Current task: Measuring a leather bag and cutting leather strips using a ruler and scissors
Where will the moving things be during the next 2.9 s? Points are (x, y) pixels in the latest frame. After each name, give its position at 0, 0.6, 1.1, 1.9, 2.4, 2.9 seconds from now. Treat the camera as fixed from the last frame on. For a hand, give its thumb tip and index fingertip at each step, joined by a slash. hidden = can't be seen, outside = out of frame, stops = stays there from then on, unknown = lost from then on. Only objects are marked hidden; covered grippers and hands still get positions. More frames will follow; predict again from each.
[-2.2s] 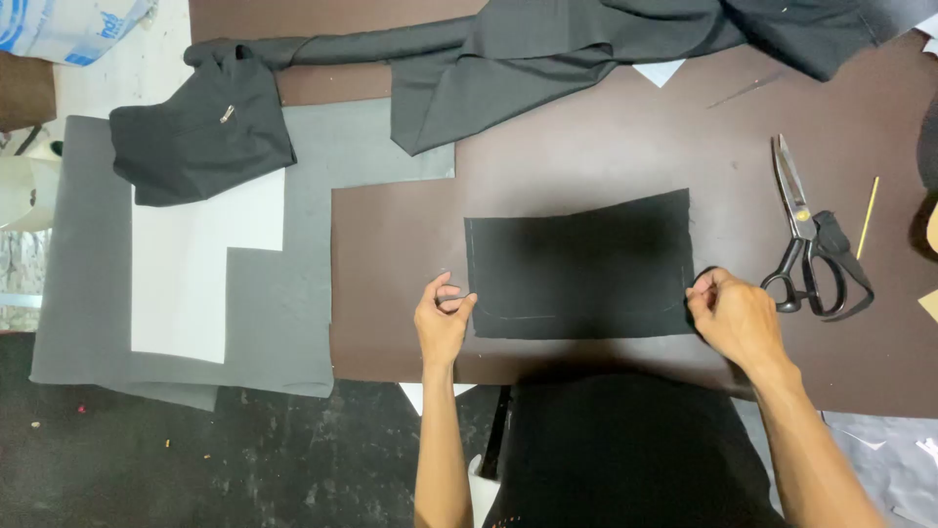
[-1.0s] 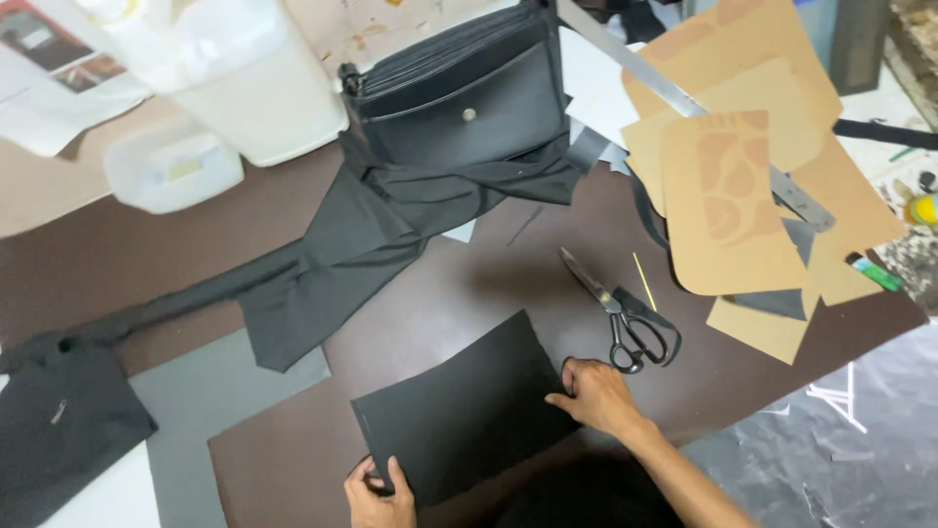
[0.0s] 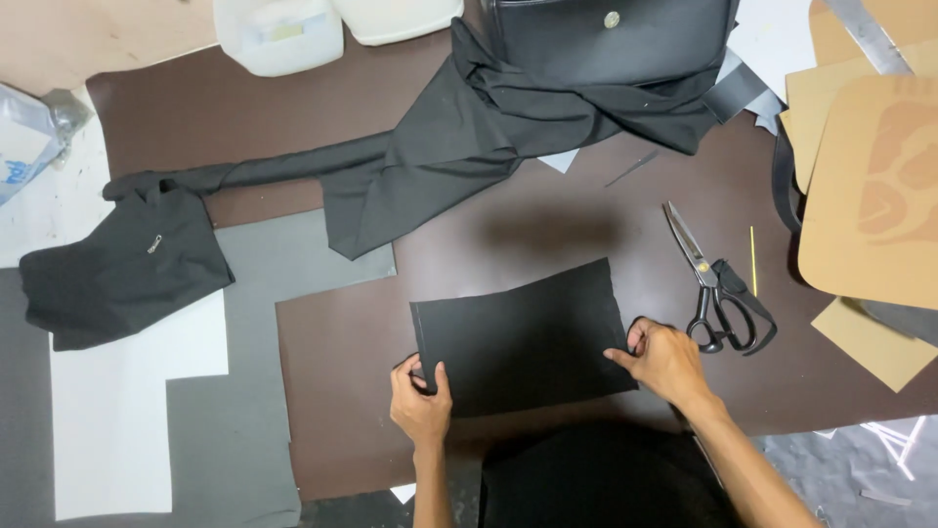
right hand: (608, 354)/(638, 352) (606, 354)/(634, 353) (718, 252)/(738, 236) (768, 110)/(767, 104) (837, 34)/(838, 39) outside

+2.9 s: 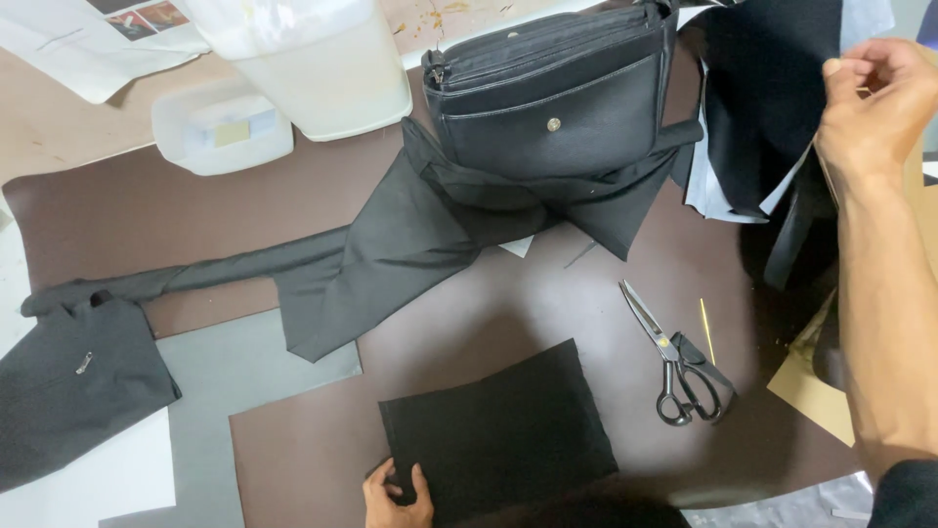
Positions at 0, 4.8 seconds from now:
bundle of black and gray leather strips: (714, 191) (721, 122)
right hand: (838, 58)/(848, 55) (762, 143)/(761, 109)

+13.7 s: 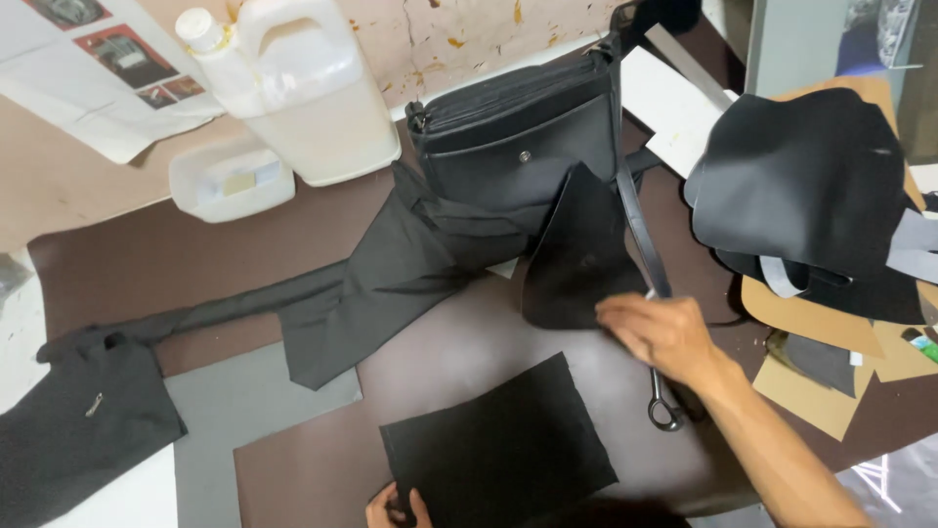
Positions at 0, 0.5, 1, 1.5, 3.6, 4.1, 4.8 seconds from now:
black leather panel marked BLK: (583, 257) (574, 309) (575, 313) (554, 347) (495, 374) stops
large black leather flap: (799, 176) (799, 176) (799, 176) (799, 176) (465, 244) (398, 323) (398, 323)
black leather panel with rounded corners: hidden hidden hidden hidden (885, 212) (798, 206) (798, 334)
right hand: (607, 322)/(602, 322) (620, 388)/(612, 381) (627, 378)/(665, 352) (569, 333)/(559, 317) (547, 136)/(555, 82) (836, 237)/(901, 249) (801, 286)/(809, 288)

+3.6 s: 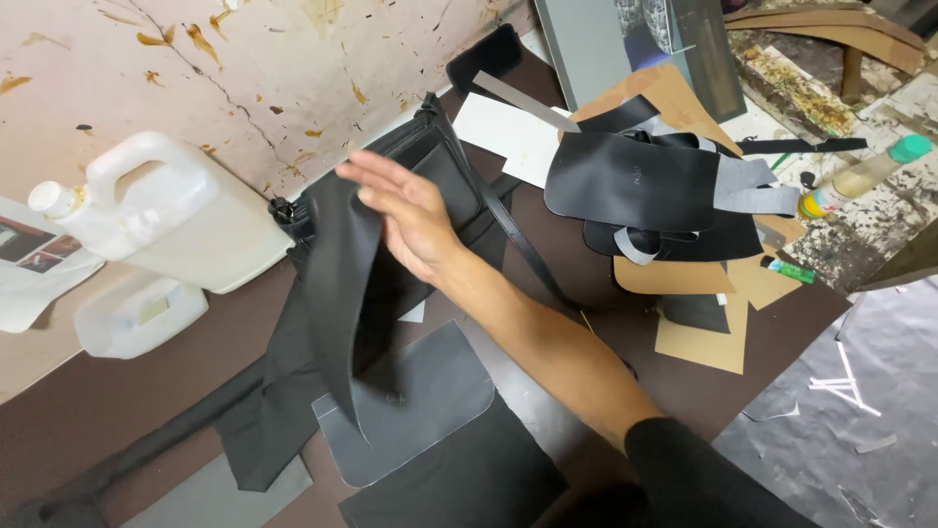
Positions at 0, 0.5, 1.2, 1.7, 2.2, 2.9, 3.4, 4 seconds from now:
black fabric rectangle: (462, 481) (462, 481) (462, 481) (462, 481) (462, 481) (462, 481) (478, 498) (478, 494)
large black leather flap: (344, 301) (323, 386) stops
black leather panel with rounded corners: (633, 179) (636, 181) (558, 287) (473, 479) (417, 504) (451, 525) (448, 513) (451, 514)
right hand: (359, 197)/(355, 152) (684, 195)/(735, 190) (590, 255)/(600, 255) (581, 368)/(575, 343) (525, 391)/(530, 382) (535, 443)/(531, 426) (524, 438)/(520, 416) (537, 408)/(529, 403)

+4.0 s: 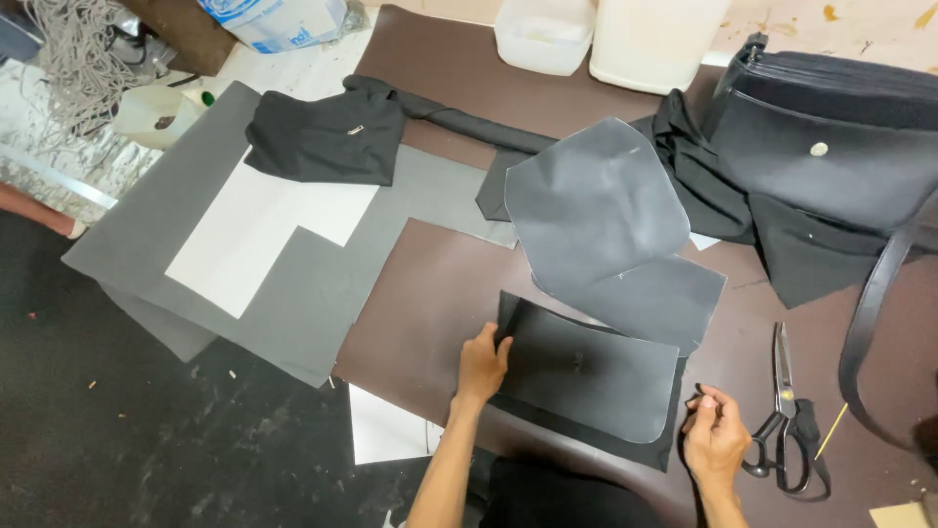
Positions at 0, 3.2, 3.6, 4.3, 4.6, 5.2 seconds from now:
black fabric rectangle: (583, 384) (409, 129) stops
black leather panel marked BLK: (645, 301) (645, 301) (645, 301) (656, 279) (633, 284) (631, 311)
large black leather flap: (595, 205) (595, 205) (595, 205) (595, 202) (588, 204) (615, 219)
black leather panel with rounded corners: (586, 370) (399, 132) stops
left hand: (507, 338)/(499, 333) (487, 360)/(475, 332) (537, 283)/(507, 266) (537, 268)/(513, 259) (539, 265)/(506, 239) (561, 273)/(555, 243)
right hand: (710, 400)/(704, 390) (676, 395)/(676, 393) (675, 394)/(674, 394) (673, 330)/(717, 313) (661, 340)/(681, 327) (676, 367)/(687, 361)

